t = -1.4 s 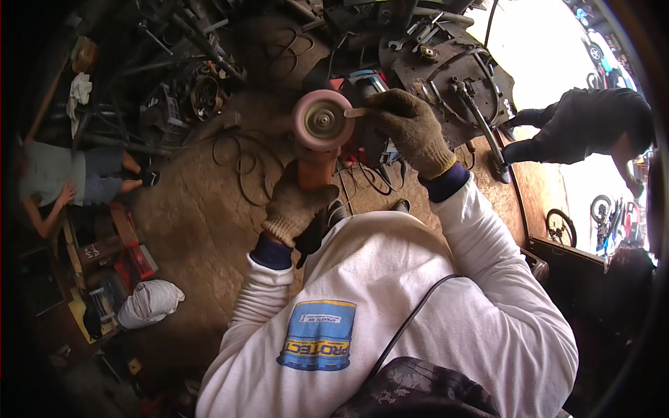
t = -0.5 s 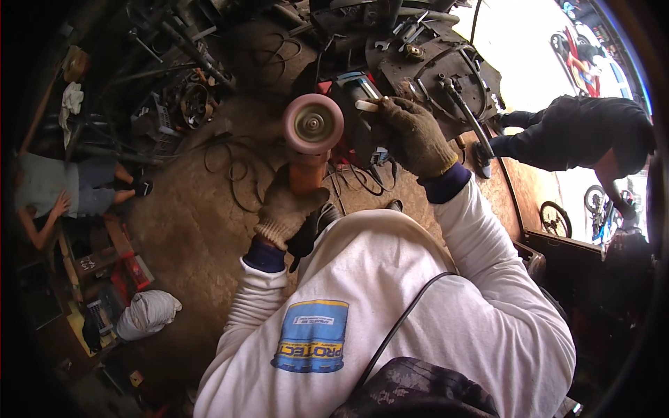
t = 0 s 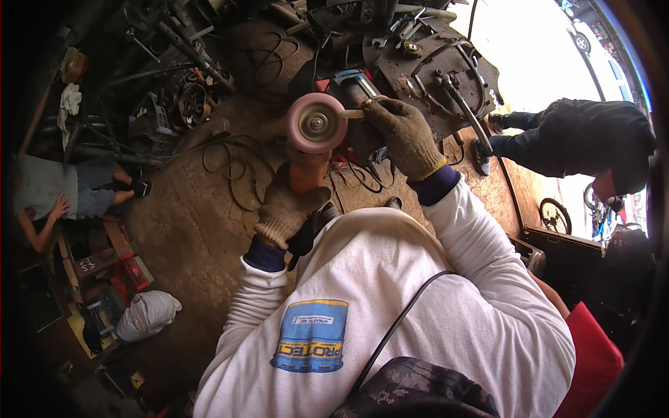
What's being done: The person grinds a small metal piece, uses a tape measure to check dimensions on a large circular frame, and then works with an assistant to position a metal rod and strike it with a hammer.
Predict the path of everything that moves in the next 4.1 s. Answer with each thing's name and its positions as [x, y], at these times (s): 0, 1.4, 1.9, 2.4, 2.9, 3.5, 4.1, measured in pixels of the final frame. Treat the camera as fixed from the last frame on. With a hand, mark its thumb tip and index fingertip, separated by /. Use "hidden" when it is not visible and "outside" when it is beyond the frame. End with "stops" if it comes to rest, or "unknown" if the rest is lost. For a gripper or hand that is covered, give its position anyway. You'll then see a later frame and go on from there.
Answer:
orange angle grinder with pink disc: [308, 171] [304, 176] [301, 177] [275, 175] [242, 155] [171, 163] [150, 169]
small flat metal piece: [353, 114] [346, 119] [339, 118] [338, 111] [315, 141] [208, 141] hidden
left hand: [327, 193]/[305, 161] [325, 196]/[302, 164] [321, 198]/[299, 168] [296, 192]/[281, 167] [267, 169]/[253, 151] [190, 174]/[183, 153] [153, 186]/[166, 165]
right hand: [368, 104]/[359, 114] [360, 125]/[355, 112] [355, 126]/[350, 114] [355, 123]/[334, 111] [324, 140]/[316, 139] [214, 140]/[208, 143] [158, 166]/[164, 150]

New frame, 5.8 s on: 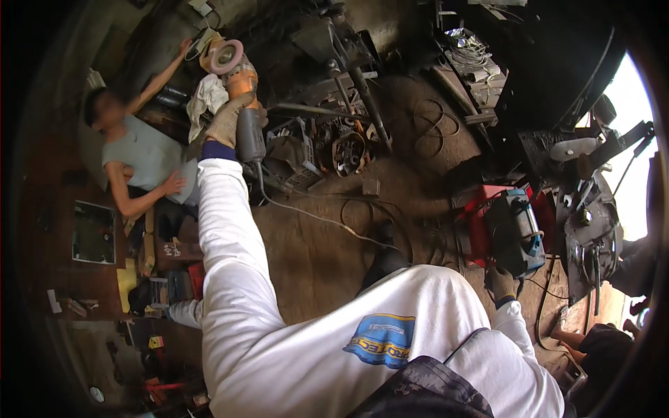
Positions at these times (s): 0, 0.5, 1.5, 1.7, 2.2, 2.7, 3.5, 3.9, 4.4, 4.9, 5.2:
orange angle grinder with pink disc: [243, 91] [271, 77] [299, 70] [303, 67] [299, 67] [301, 67] [281, 73] hidden hidden hidden hidden
small flat metal piece: hidden hidden hidden hidden hidden hidden hidden [440, 206] [491, 243] [539, 282] hidden
left hand: [251, 97]/[256, 103] [278, 79]/[281, 85] [303, 72]/[302, 70] [307, 68]/[304, 67] [303, 69]/[301, 72] [308, 70]/[304, 67] [276, 72]/[269, 71] [374, 158]/[380, 152] [457, 252]/[471, 237] [510, 304]/[518, 291] [576, 224]/[584, 209]
right hand: [491, 264]/[488, 270] [468, 253]/[465, 258] [460, 241]/[457, 246] [460, 243]/[459, 244] [459, 241]/[458, 243] [460, 246]/[461, 250] [458, 236]/[457, 245] [444, 205]/[447, 207] [473, 218]/[480, 211] [538, 288]/[541, 281] [531, 330]/[531, 322]

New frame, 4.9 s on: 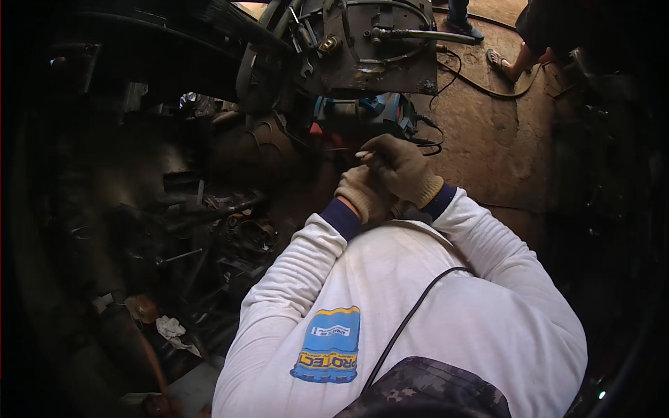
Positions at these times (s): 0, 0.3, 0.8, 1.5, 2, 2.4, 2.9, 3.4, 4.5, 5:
small flat metal piece: [363, 155] hidden hidden hidden hidden hidden hidden [346, 98] hidden hidden
yellow and black tape measure: [328, 45] [328, 47] [356, 115] [321, 126] [293, 59] [295, 66] [298, 75] [300, 85] [368, 86] [373, 94]
left hand: [392, 186]/[384, 167] [335, 61]/[323, 45] [355, 124]/[351, 89] [334, 134]/[343, 114] [295, 65]/[290, 63] [319, 48]/[317, 40] [324, 51]/[329, 42] [300, 92]/[298, 86] [375, 90]/[368, 92] [379, 94]/[370, 97]
right hand: [370, 157]/[366, 148] [448, 156]/[440, 150] [409, 138]/[403, 131] [368, 121]/[371, 121] [393, 100]/[391, 92] [400, 111]/[400, 102] [379, 131]/[381, 123] [336, 118]/[343, 111] outside outside/[339, 1]

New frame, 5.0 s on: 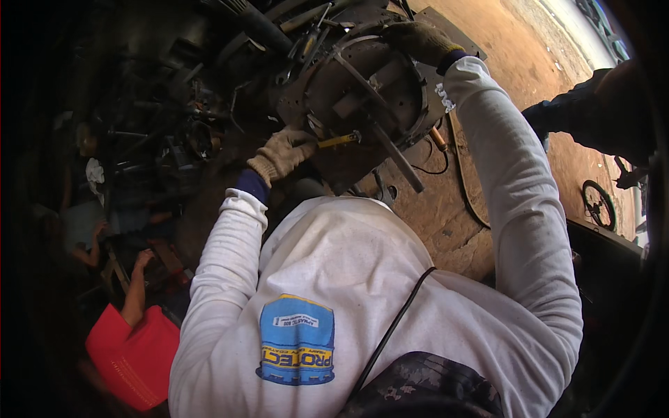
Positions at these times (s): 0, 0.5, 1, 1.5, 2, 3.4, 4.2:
yellow and black tape measure: [305, 145] [306, 148] [306, 149] [312, 153] [295, 156] [290, 166] [293, 173]
left hand: [313, 149]/[312, 141] [312, 150]/[312, 142] [313, 152]/[313, 145] [320, 154]/[322, 147] [296, 152]/[297, 148] [289, 157]/[293, 157] [291, 166]/[291, 165]
right hand: [391, 40]/[381, 33] [418, 34]/[409, 29] [416, 43]/[407, 42] [423, 50]/[417, 45] [413, 55]/[406, 44] [412, 56]/[407, 49] [411, 54]/[408, 49]

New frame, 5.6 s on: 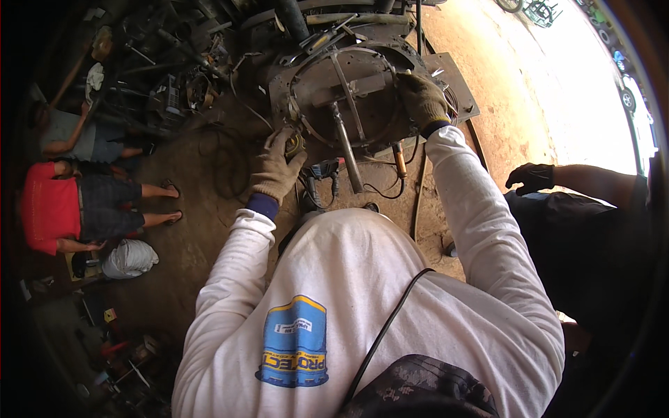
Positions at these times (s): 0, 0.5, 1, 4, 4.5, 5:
left hand: [301, 155]/[290, 130] [301, 156]/[289, 130] [306, 151]/[288, 130] [293, 87]/[304, 70] [303, 156]/[284, 125] [309, 167]/[291, 129]
right hand: [400, 83]/[399, 76] [398, 82]/[398, 77] [406, 83]/[411, 72] [413, 85]/[417, 76] stops

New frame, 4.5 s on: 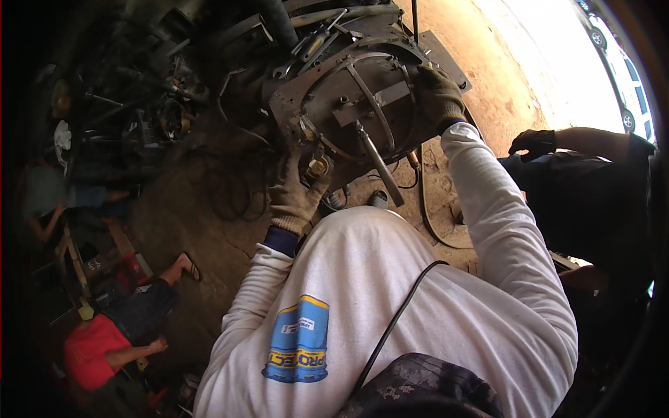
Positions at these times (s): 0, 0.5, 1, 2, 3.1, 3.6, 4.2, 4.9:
left hand: [328, 174]/[298, 145] [332, 182]/[305, 147] [332, 181]/[304, 146] [322, 182]/[287, 161] [324, 178]/[289, 160] [322, 176]/[285, 163] stops
right hand: [416, 75]/[420, 68] [419, 77]/[418, 66] [416, 75]/[417, 66] [375, 55]/[367, 51] [424, 88]/[421, 75] stops

